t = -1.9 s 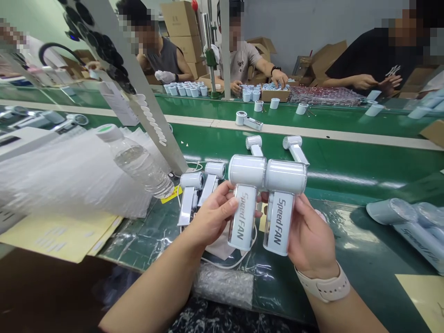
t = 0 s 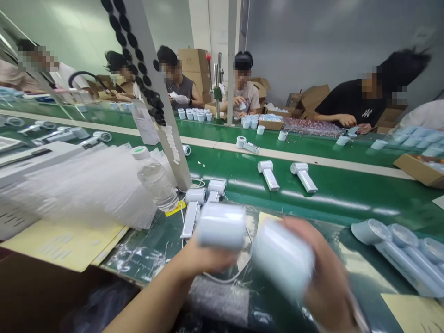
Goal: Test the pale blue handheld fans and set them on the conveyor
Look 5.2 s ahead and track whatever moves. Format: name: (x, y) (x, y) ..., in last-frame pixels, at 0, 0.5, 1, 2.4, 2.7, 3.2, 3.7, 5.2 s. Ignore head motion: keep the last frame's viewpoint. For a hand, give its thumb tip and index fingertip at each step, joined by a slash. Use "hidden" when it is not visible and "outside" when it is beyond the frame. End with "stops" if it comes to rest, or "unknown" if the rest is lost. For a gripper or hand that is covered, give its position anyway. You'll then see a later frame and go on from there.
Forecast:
pale blue handheld fan: (221, 227) (208, 214) (165, 235) (437, 258) (425, 245) hidden hidden hidden
pale blue handheld fan: (282, 259) (397, 270) (428, 278) outside outside hidden hidden hidden
pale blue handheld fan: (268, 175) (268, 175) (268, 175) (268, 175) (268, 175) (281, 163) (222, 183) (213, 188)
pale blue handheld fan: (303, 177) (303, 177) (303, 177) (303, 177) (303, 177) (305, 162) (214, 167) (227, 182)
white charging cable: (232, 279) (232, 279) (232, 279) (232, 279) (232, 279) (232, 279) (232, 279) (235, 295)
left hand: (229, 246)/(234, 224) (245, 235)/(236, 222) (210, 243)/(205, 221) (230, 193)/(229, 188) (225, 193)/(221, 186) (232, 202)/(232, 190) (244, 195)/(252, 189) (191, 178)/(221, 190)
right hand: (283, 249)/(289, 224) (335, 251)/(344, 245) (354, 255)/(371, 243) (428, 256)/outside (410, 239)/(424, 228) (297, 179)/(304, 183) (252, 205)/(256, 193) (230, 241)/(231, 241)

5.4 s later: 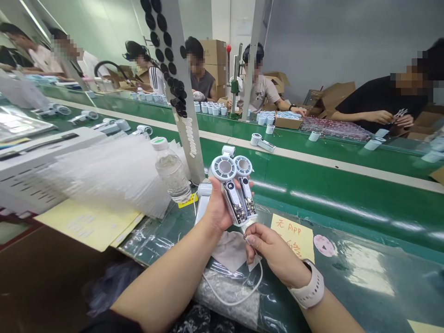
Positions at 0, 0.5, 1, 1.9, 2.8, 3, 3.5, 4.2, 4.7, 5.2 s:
pale blue handheld fan: (229, 186) (235, 188) (233, 190) (226, 188) (234, 190) (232, 181) (259, 188) (270, 188) (264, 190) (262, 191)
pale blue handheld fan: (245, 182) (249, 182) (247, 185) (247, 181) (253, 184) (246, 179) (297, 199) (297, 198) (296, 200) (294, 204)
white charging cable: (244, 299) (242, 294) (241, 295) (242, 289) (245, 289) (251, 284) (249, 271) stops
left hand: (212, 177)/(239, 189) (217, 184)/(241, 194) (219, 183)/(243, 196) (208, 174)/(236, 193) (215, 183)/(244, 192) (224, 175)/(242, 177) (251, 187)/(258, 191) (268, 215)/(265, 204) (260, 206)/(261, 193) (262, 203)/(257, 198)
right hand: (244, 234)/(245, 240) (249, 226)/(245, 241) (251, 225)/(248, 240) (254, 221)/(255, 242) (255, 221)/(251, 238) (267, 217)/(262, 231) (272, 212)/(277, 201) (280, 215)/(276, 205) (280, 214)/(275, 207) (282, 210)/(275, 212)

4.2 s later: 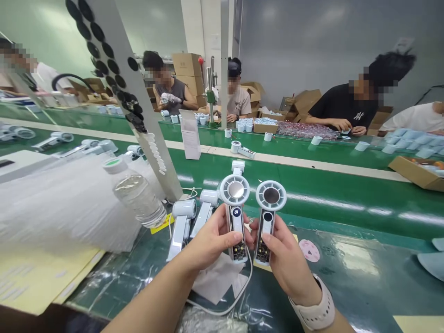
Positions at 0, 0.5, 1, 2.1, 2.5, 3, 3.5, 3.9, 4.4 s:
pale blue handheld fan: (236, 213) (230, 213) (232, 211) (224, 203) (221, 207) (231, 206) (239, 224) (230, 223) (225, 222)
pale blue handheld fan: (268, 218) (266, 219) (267, 222) (280, 211) (286, 212) (278, 216) (273, 240) (273, 230) (262, 224)
left hand: (246, 236)/(245, 220) (238, 225)/(241, 208) (242, 219)/(238, 213) (241, 215)/(230, 206) (240, 217)/(232, 209) (248, 219)/(230, 207) (232, 222)/(234, 212) (235, 221)/(245, 222) (218, 203)/(241, 217)
right hand: (260, 231)/(257, 219) (261, 230)/(256, 221) (262, 225)/(257, 227) (272, 221)/(272, 211) (276, 223)/(277, 210) (266, 216)/(269, 217) (287, 229)/(258, 222) (279, 219)/(265, 221) (263, 239)/(262, 210)

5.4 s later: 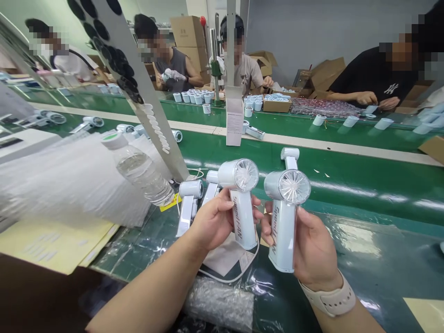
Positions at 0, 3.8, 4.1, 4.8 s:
pale blue handheld fan: (285, 215) (275, 216) (275, 221) (275, 233)
right hand: (295, 203)/(275, 212) (262, 218)/(262, 210) (263, 222)/(261, 215) (289, 227)/(262, 221)

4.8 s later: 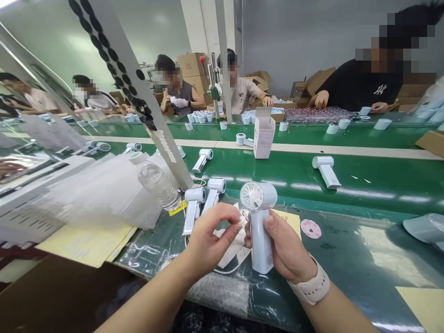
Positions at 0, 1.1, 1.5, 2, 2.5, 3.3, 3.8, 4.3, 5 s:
pale blue handheld fan: (259, 222) (252, 221) (230, 217) (210, 232) (185, 251) (245, 221) (240, 225) (226, 219) (224, 225)
pale blue handheld fan: (325, 170) (325, 170) (325, 170) (347, 170) (254, 187) (228, 205) stops
white foam sleeve: hidden hidden hidden hidden hidden (121, 201) (109, 204) (178, 208) (207, 189)
left hand: (239, 223)/(242, 225) (247, 242)/(257, 237) (234, 244)/(233, 217) unknown
right hand: (268, 215)/(251, 215) (262, 209)/(246, 204) (242, 232)/(229, 208) (343, 186)/(344, 183) (268, 204)/(258, 198) (240, 233)/(238, 224) (235, 230)/(237, 224) (229, 238)/(230, 216) (222, 238)/(225, 243)

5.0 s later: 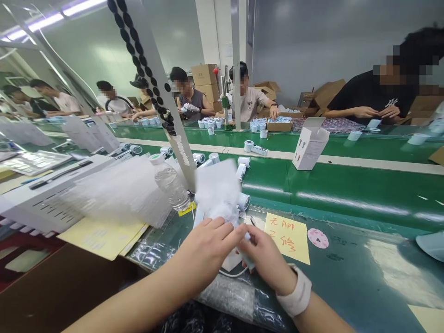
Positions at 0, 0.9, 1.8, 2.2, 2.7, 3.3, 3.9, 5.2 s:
pale blue handheld fan: (232, 227) (229, 242) hidden hidden hidden hidden hidden hidden
pale blue handheld fan: (242, 166) (242, 166) (242, 166) (242, 166) (242, 166) (273, 171) (242, 182) (236, 192)
pale blue handheld fan: (212, 160) (212, 160) (212, 160) (212, 160) (243, 159) (266, 158) (223, 191) (217, 201)
white charging cable: (233, 276) (233, 276) (229, 280) (236, 277) (217, 271) (216, 262) (233, 284) (238, 292)
white foam sleeve: (218, 191) (229, 243) hidden hidden hidden hidden hidden hidden
left hand: (228, 243)/(246, 232) (207, 214)/(208, 199) (96, 261)/(99, 256) (167, 232)/(181, 225) unknown
right hand: (231, 239)/(233, 245) (254, 267)/(242, 275) (253, 239)/(249, 238) (258, 236)/(256, 237) (259, 229)/(256, 227) (257, 223)/(253, 219) (239, 227)/(232, 239) (242, 234)/(241, 254)

